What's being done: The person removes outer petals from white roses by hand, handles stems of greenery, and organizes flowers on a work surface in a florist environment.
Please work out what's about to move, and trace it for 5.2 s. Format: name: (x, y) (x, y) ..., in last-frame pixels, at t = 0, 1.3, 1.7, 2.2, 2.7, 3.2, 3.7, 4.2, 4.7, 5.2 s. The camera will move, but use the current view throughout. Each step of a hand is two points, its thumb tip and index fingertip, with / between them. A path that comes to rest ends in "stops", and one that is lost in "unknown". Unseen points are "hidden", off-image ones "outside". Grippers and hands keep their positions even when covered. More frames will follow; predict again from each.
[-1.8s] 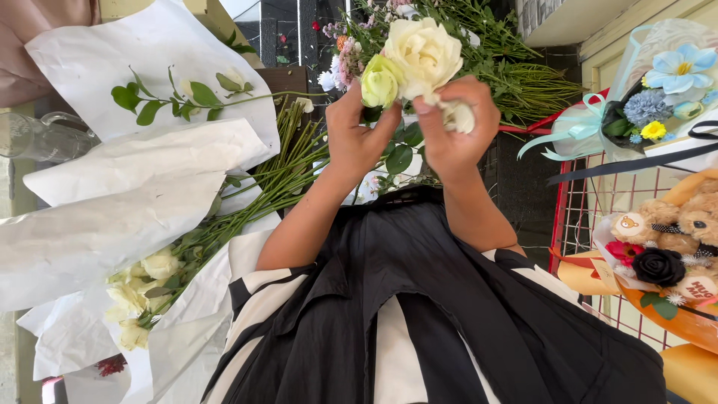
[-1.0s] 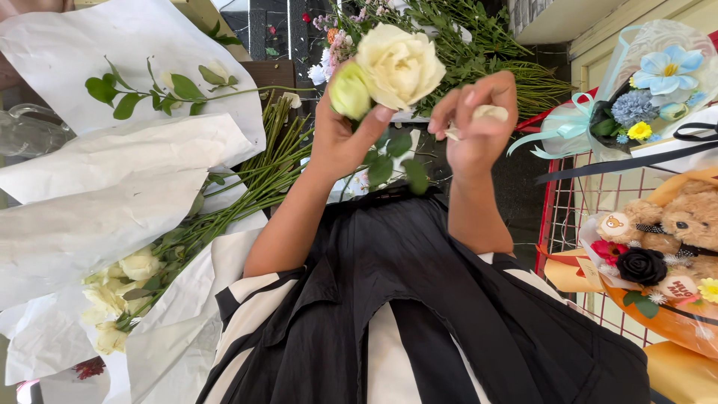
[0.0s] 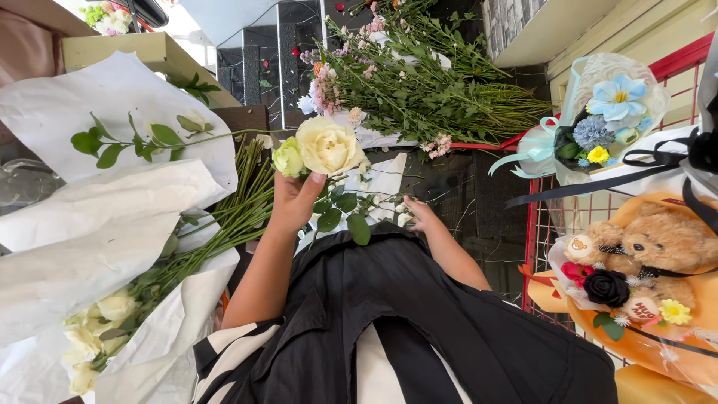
white rose stem with green bud: (325, 148) (9, 163) (199, 144) (379, 204) (395, 243) (384, 264) (395, 211) (405, 187) (376, 160) (347, 208)
left hand: (324, 171)/(320, 138) (262, 230)/(245, 201) (300, 204)/(302, 199) (329, 208)/(327, 206) (334, 222)/(337, 223) (354, 224)/(355, 227) (352, 239)/(354, 241) (347, 248)/(354, 243) (356, 246)/(367, 248) (354, 255)/(361, 258)
right hand: (402, 194)/(409, 201) (344, 224)/(338, 232) (347, 227)/(341, 234) (335, 201)/(328, 183) (336, 220)/(329, 208) (358, 225)/(352, 219) (367, 229)/(361, 229) (364, 230)/(358, 226) (365, 229)/(362, 231) (359, 245)/(365, 241)

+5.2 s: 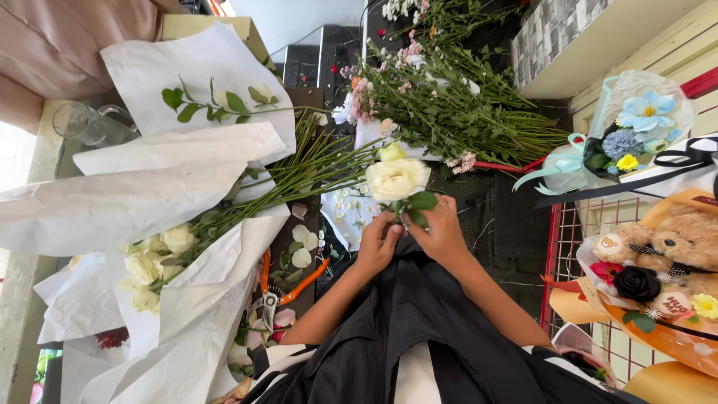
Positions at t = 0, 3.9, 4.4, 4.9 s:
right hand: (402, 217)/(408, 214) (387, 224)/(386, 223) (382, 220)/(382, 218) (410, 210)/(407, 209)

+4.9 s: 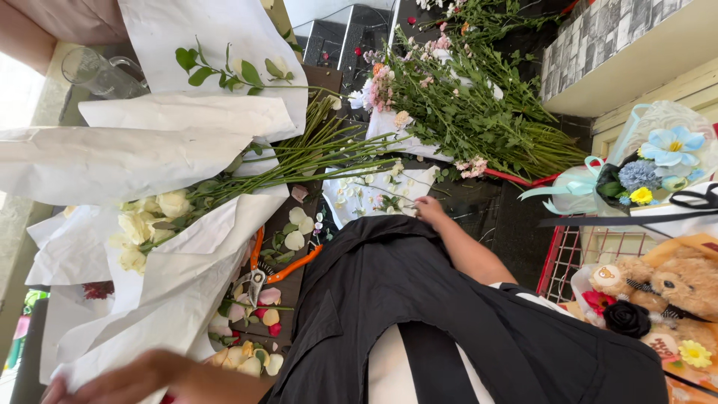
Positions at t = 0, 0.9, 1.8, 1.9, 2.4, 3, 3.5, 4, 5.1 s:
left hand: (78, 401)/(61, 376) (327, 212)/(335, 203) (319, 239)/(307, 228) (320, 239)/(307, 232) (320, 239)/(306, 240) (321, 241)/(307, 242) (316, 233)/(310, 239) (320, 247)/(316, 234) (322, 253)/(317, 253)
right hand: (415, 203)/(413, 201) (438, 246)/(438, 245) (439, 243)/(438, 242) (439, 242)/(438, 242) (441, 247)/(440, 246) (442, 245)/(441, 244) (399, 183)/(396, 178) (397, 208)/(397, 206) (410, 212)/(409, 207)

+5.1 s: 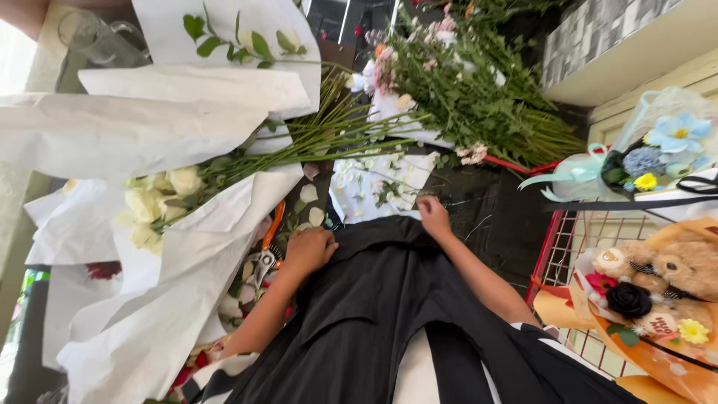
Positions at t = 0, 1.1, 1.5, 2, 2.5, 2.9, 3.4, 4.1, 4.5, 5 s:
single white rose stem: hidden hidden hidden hidden (128, 251) (28, 327) (122, 255) (276, 207) (281, 164) (269, 177)
bunch of white roses: (232, 168) (227, 170) (224, 182) (220, 180) (213, 174) (238, 161) (230, 173) stops
left hand: (336, 246)/(330, 246) (265, 203)/(236, 191) (280, 194)/(258, 182) (257, 188)/(249, 185) (217, 183)/(221, 178) (176, 205)/(165, 193) (120, 266)/(140, 237) (395, 204)/(403, 200) (397, 201)/(405, 186) (379, 199)/(385, 192)
right hand: (419, 205)/(418, 200) (288, 162)/(292, 158) (300, 171)/(299, 163) (306, 157)/(306, 160) (305, 165)/(300, 160) (325, 144)/(324, 129) (480, 205)/(474, 195) (457, 238)/(452, 211) (412, 212)/(404, 207) (400, 206)/(407, 203)

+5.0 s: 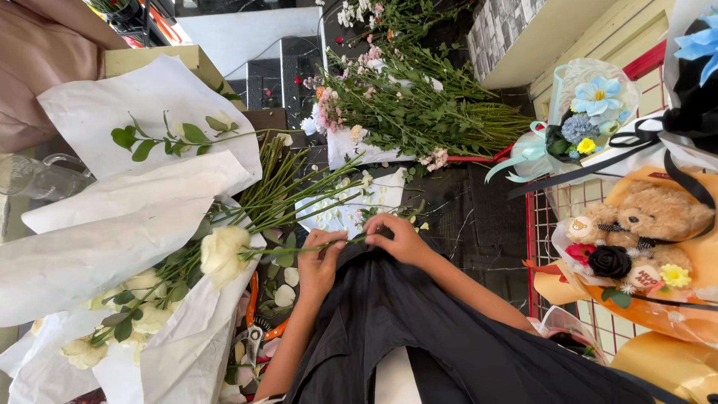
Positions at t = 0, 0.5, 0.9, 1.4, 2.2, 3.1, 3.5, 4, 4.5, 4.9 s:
single white rose stem: (228, 254) (257, 224) (278, 231) (328, 158) (394, 147) (379, 201) (364, 192) (372, 200) (381, 198) (377, 167)
left hand: (341, 240)/(344, 232) (344, 239)/(350, 233) (354, 247)/(362, 243) (351, 210)/(346, 184) (363, 199)/(356, 197) (361, 218)/(358, 189) (376, 225)/(372, 221) (368, 225)/(365, 226) (371, 226)/(366, 229) (369, 226)/(372, 223)
right hand: (364, 239)/(370, 234) (361, 244)/(369, 239) (365, 256)/(373, 250) (364, 236)/(370, 220) (364, 194)/(364, 190) (384, 208)/(384, 210) (372, 212)/(375, 213) (372, 221)/(378, 212) (374, 215)/(371, 213) (370, 209)/(365, 195)

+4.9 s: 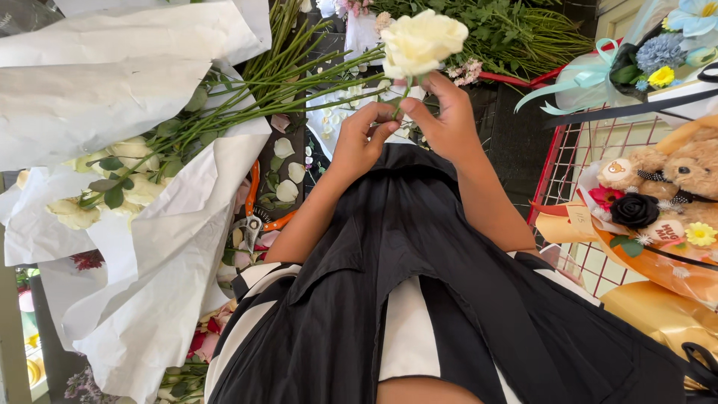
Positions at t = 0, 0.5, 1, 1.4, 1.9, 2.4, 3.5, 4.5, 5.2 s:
single white rose stem: (421, 45) (426, 68) (394, 79) (388, 77) (412, 62) (394, 55) (418, 48) (419, 77) (468, 71)
left hand: (394, 124)/(398, 120) (405, 107)/(415, 89) (403, 102)/(407, 82) (399, 107)/(408, 91) (400, 95)/(405, 108) (374, 92)/(387, 94) (406, 85)/(406, 99) (410, 106)/(412, 84) (450, 97)/(455, 62)
right hand: (403, 98)/(399, 80) (401, 103)/(404, 81) (422, 113)/(420, 73) (410, 110)/(417, 77) (429, 83)/(422, 76) (437, 86)/(425, 88) (437, 75)/(430, 80) (419, 121)/(462, 86) (507, 107)/(515, 73)

